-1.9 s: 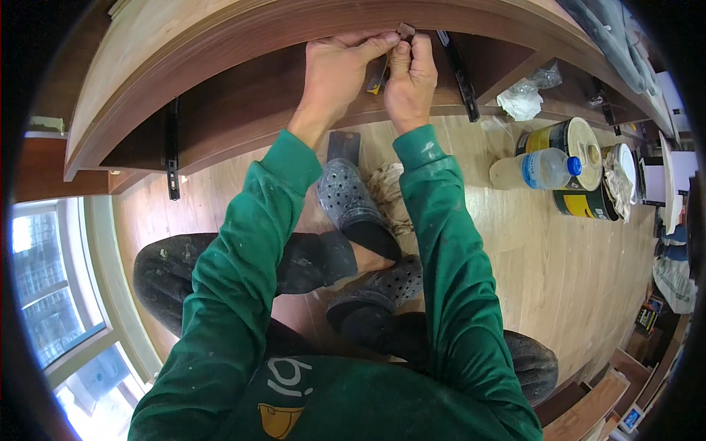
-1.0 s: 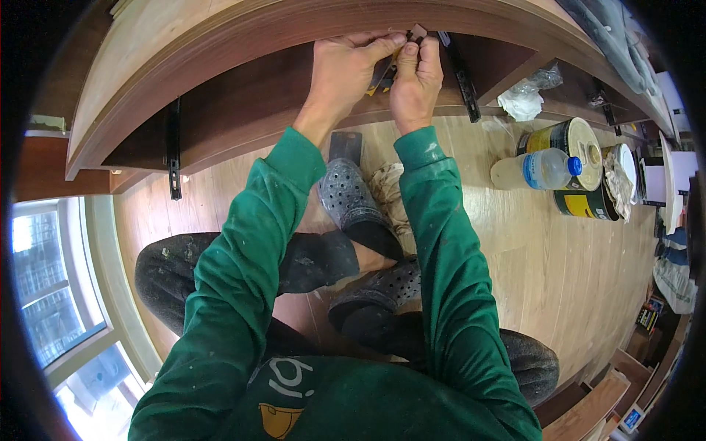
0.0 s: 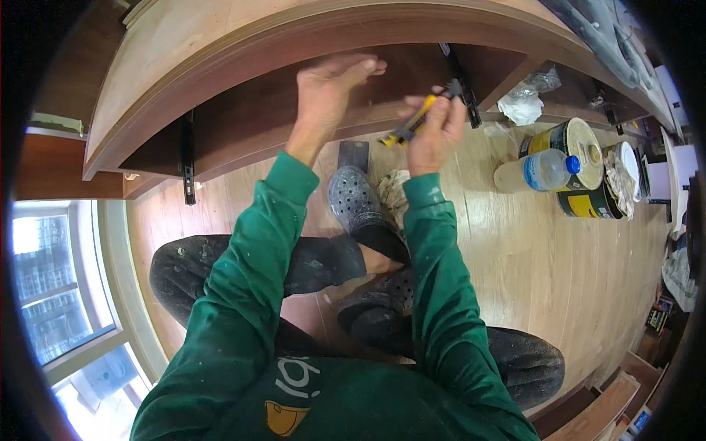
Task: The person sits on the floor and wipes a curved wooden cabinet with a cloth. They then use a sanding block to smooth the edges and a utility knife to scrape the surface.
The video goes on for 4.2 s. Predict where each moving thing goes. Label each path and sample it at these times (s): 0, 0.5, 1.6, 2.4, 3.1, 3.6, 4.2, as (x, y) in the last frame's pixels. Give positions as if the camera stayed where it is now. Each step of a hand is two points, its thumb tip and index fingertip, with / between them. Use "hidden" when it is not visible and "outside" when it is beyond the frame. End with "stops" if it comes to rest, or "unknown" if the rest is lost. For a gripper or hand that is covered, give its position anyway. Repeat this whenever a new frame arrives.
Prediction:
yellow and black utility knife: (413, 121) (425, 93) (398, 70) (397, 71) (409, 68) (405, 67) (401, 70)
left hand: (370, 61)/(372, 60) (401, 58)/(399, 57) (386, 55)/(378, 49) (388, 55)/(381, 49) (404, 53)/(396, 46) (398, 52)/(391, 45) (392, 53)/(385, 46)
right hand: (444, 98)/(429, 89) (422, 96)/(423, 85) (384, 70)/(403, 54) (383, 70)/(402, 54) (394, 68)/(415, 53) (390, 67)/(410, 53) (384, 69)/(403, 52)

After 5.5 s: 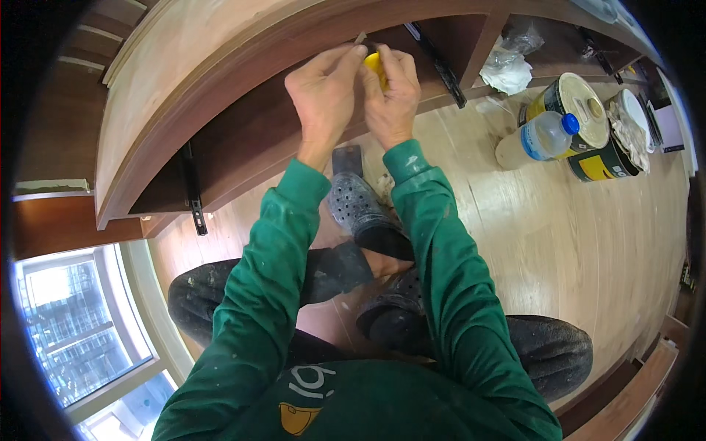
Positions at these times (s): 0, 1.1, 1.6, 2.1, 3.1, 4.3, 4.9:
yellow and black utility knife: (375, 65) (396, 58) (384, 59) (406, 56) (419, 51) (417, 65) (417, 64)
left hand: (358, 51)/(352, 47) (387, 40)/(377, 38) (371, 45)/(365, 42) (391, 39)/(383, 35) (411, 34)/(406, 31) (259, 73)/(255, 63) (263, 72)/(256, 62)
right hand: (361, 69)/(376, 47) (382, 59)/(398, 41) (373, 64)/(388, 44) (391, 57)/(408, 41) (409, 51)/(424, 35) (431, 28)/(422, 27) (429, 24)/(418, 24)

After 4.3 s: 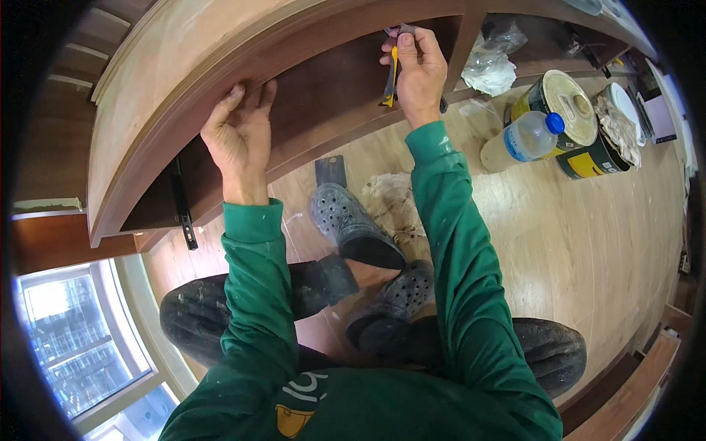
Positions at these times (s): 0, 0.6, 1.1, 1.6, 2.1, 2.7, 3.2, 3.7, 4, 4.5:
yellow and black utility knife: (392, 73) (392, 71) (396, 69) (398, 65) (400, 64) (398, 55) (398, 58) (371, 53) (394, 62) (387, 59)
small brown sandpaper piece: (406, 30) (405, 27) (402, 26) (410, 23) (406, 24) (407, 25) (408, 25) (375, 31) (401, 30) (400, 25)
left hand: (234, 92)/(230, 82) (238, 90)/(231, 80) (236, 91)/(230, 82) (237, 91)/(232, 82) (233, 92)/(227, 82) (402, 78)/(396, 61) (396, 66)/(390, 56) (377, 65)/(372, 60) (389, 69)/(384, 64) (383, 66)/(376, 58)
right hand: (404, 33)/(395, 33) (401, 30)/(391, 30) (399, 30)/(389, 30) (406, 27)/(395, 26) (403, 29)/(391, 27) (402, 28)/(393, 26) (404, 29)/(396, 25) (371, 38)/(363, 34) (398, 34)/(388, 33) (393, 31)/(386, 27)

